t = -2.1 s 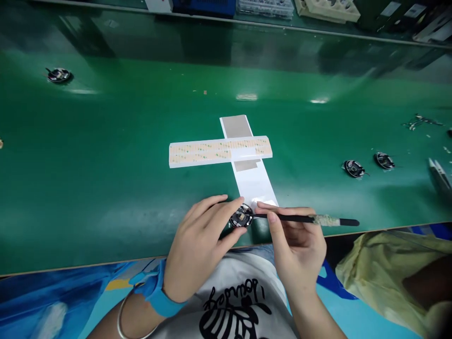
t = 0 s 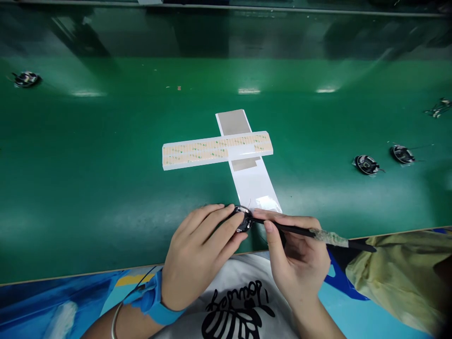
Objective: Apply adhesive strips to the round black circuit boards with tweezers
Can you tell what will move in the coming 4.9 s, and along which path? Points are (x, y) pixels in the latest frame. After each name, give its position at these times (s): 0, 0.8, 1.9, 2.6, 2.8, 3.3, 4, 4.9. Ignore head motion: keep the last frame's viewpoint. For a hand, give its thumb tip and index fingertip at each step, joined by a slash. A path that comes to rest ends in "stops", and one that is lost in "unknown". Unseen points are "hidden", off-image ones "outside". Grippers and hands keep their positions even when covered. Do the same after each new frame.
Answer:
black tweezers with taped handle: (314, 234) (313, 237) (312, 241) (313, 242) (313, 242) (442, 160) hidden (301, 140)
round black circuit board: (241, 219) (240, 219) (241, 219) (241, 219) (240, 219) (233, 88) (162, 56) (162, 56)
round black circuit board: (367, 165) (367, 165) (367, 165) (367, 165) (367, 165) (367, 165) (244, 220) (236, 227)
left hand: (240, 232)/(242, 216) (239, 230)/(235, 210) (239, 232)/(234, 211) (239, 231)/(234, 212) (239, 229)/(234, 211) (227, 106)/(209, 73) (222, 184)/(244, 175) (246, 182)/(261, 174)
right hand: (266, 229)/(276, 222) (263, 230)/(273, 223) (264, 231)/(272, 225) (263, 231)/(272, 227) (262, 233)/(271, 228) (408, 163)/(407, 156) (240, 231)/(260, 219) (271, 150)/(281, 148)

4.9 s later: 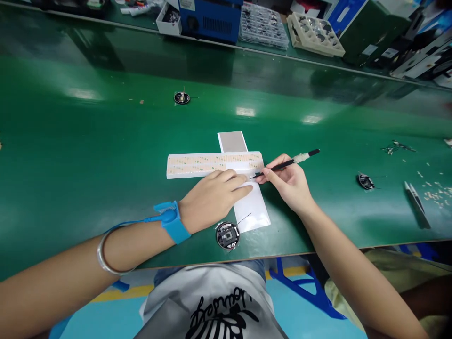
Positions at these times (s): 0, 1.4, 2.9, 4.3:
black tweezers with taped handle: (286, 164) (299, 267) (281, 281) (292, 273)
left hand: (239, 194)/(253, 188) (228, 236)/(236, 237) (231, 238)/(236, 236) (230, 239)/(237, 230)
right hand: (262, 169)/(270, 168) (258, 245)/(272, 248) (245, 246)/(259, 252) (253, 242)/(267, 244)

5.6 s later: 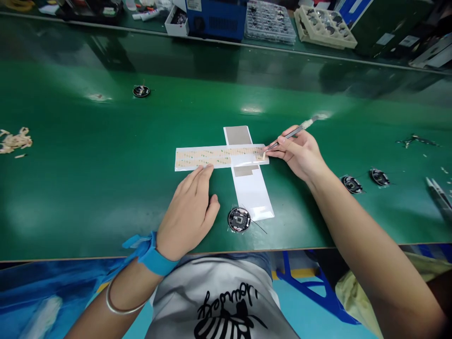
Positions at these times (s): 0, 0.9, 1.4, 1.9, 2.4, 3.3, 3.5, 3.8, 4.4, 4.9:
black tweezers with taped handle: (293, 133) (294, 215) (295, 217) (294, 218) (295, 219) (348, 212) (417, 193) (369, 184) (336, 171) (290, 153)
round black circuit board: (239, 219) (240, 221) (241, 220) (241, 220) (242, 219) (250, 217) (243, 113) (206, 99) (188, 101) (188, 101)
round black circuit board: (352, 185) (352, 185) (352, 185) (352, 185) (352, 185) (352, 185) (352, 185) (350, 185) (231, 229) (231, 229)
left hand: (216, 196)/(217, 168) (237, 230)/(240, 212) (239, 231)/(246, 220) (237, 230)/(237, 221) (238, 231)/(247, 219) (240, 225)/(242, 205) (240, 127)/(222, 103) (215, 98)/(203, 95) (239, 186)/(252, 181) (242, 186)/(253, 179)
right hand: (278, 138)/(286, 134) (260, 214)/(266, 214) (262, 215)/(270, 214) (262, 216)/(268, 216) (261, 216)/(268, 214) (327, 206)/(324, 206) (388, 187)/(390, 182) (344, 187)/(357, 185) (316, 170)/(288, 190) (268, 159)/(276, 158)

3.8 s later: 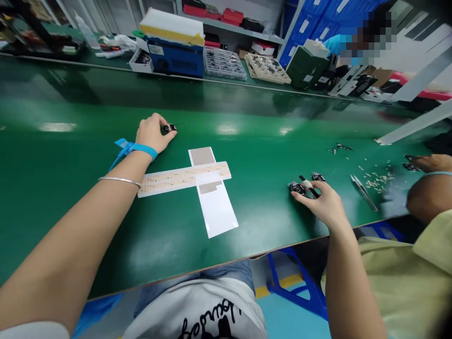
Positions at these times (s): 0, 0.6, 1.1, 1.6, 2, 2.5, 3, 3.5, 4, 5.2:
black tweezers with taped handle: (309, 186) (261, 183) (241, 170) (240, 170) (241, 171) (242, 171) (241, 171) (257, 187) (267, 257) (250, 267)
round black circuit board: (168, 129) (140, 139) stops
round black circuit board: (297, 189) (197, 247) (197, 247) (197, 247) (197, 247) (197, 247) (197, 247) (201, 248) (196, 246) (200, 245)
left hand: (179, 127)/(167, 124) (204, 203)/(217, 197) (207, 203)/(217, 195) (207, 202)/(217, 195) (206, 202)/(217, 195) (205, 201)/(217, 195) (205, 199)/(217, 195) (203, 253)/(210, 225) (201, 252)/(208, 254) (193, 250)/(197, 255)
right hand: (293, 191)/(303, 188) (247, 184)/(236, 202) (224, 176)/(234, 174) (224, 177)/(234, 173) (223, 177)/(233, 173) (224, 177)/(235, 173) (224, 177)/(234, 174) (240, 191)/(247, 186) (236, 248)/(245, 247) (221, 252)/(229, 253)

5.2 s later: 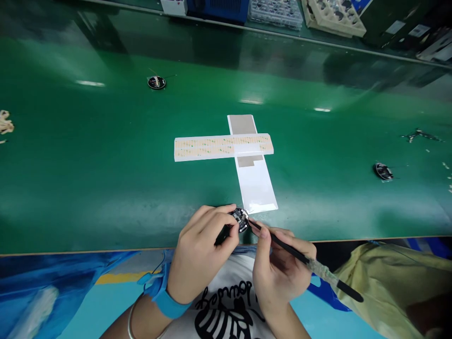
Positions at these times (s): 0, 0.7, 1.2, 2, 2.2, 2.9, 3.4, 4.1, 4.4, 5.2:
black tweezers with taped handle: (302, 258) (301, 268) (305, 257) (304, 255) (308, 256) (305, 252) (303, 253) (302, 258) (303, 256) (308, 257)
left hand: (230, 225)/(236, 231) (234, 221)/(239, 227) (234, 220)/(241, 224) (235, 218)/(240, 221) (235, 222)/(239, 220) (234, 223)/(241, 227) (234, 224)/(242, 227) (236, 230)/(242, 222) (235, 230)/(242, 221) (237, 230)/(246, 215)
right hand: (260, 233)/(277, 237) (258, 235)/(277, 242) (266, 235)/(282, 240) (265, 235)/(280, 239) (266, 233)/(282, 238) (262, 229)/(276, 233) (263, 228)/(269, 231) (259, 232)/(272, 234) (259, 230)/(274, 234) (265, 229)/(281, 231)

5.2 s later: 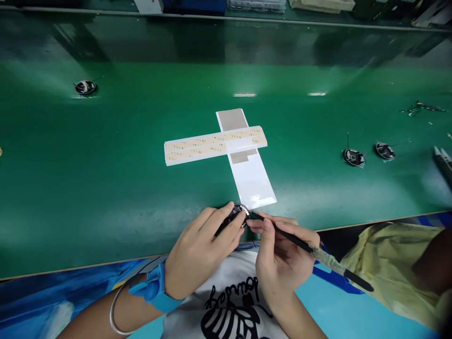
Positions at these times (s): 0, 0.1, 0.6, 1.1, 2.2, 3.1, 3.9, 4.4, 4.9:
black tweezers with taped handle: (309, 249) (310, 250) (319, 127) (285, 107) (285, 111) (300, 210) stops
left hand: (237, 228)/(244, 213) (238, 228)/(245, 211) (218, 202)/(217, 166) (214, 192)/(211, 165) unknown
right hand: (264, 224)/(280, 225) (264, 224)/(279, 227) (279, 136)/(294, 131) (261, 120)/(271, 118) (266, 117)/(273, 118) (265, 210)/(270, 207) (263, 211)/(267, 208) stops

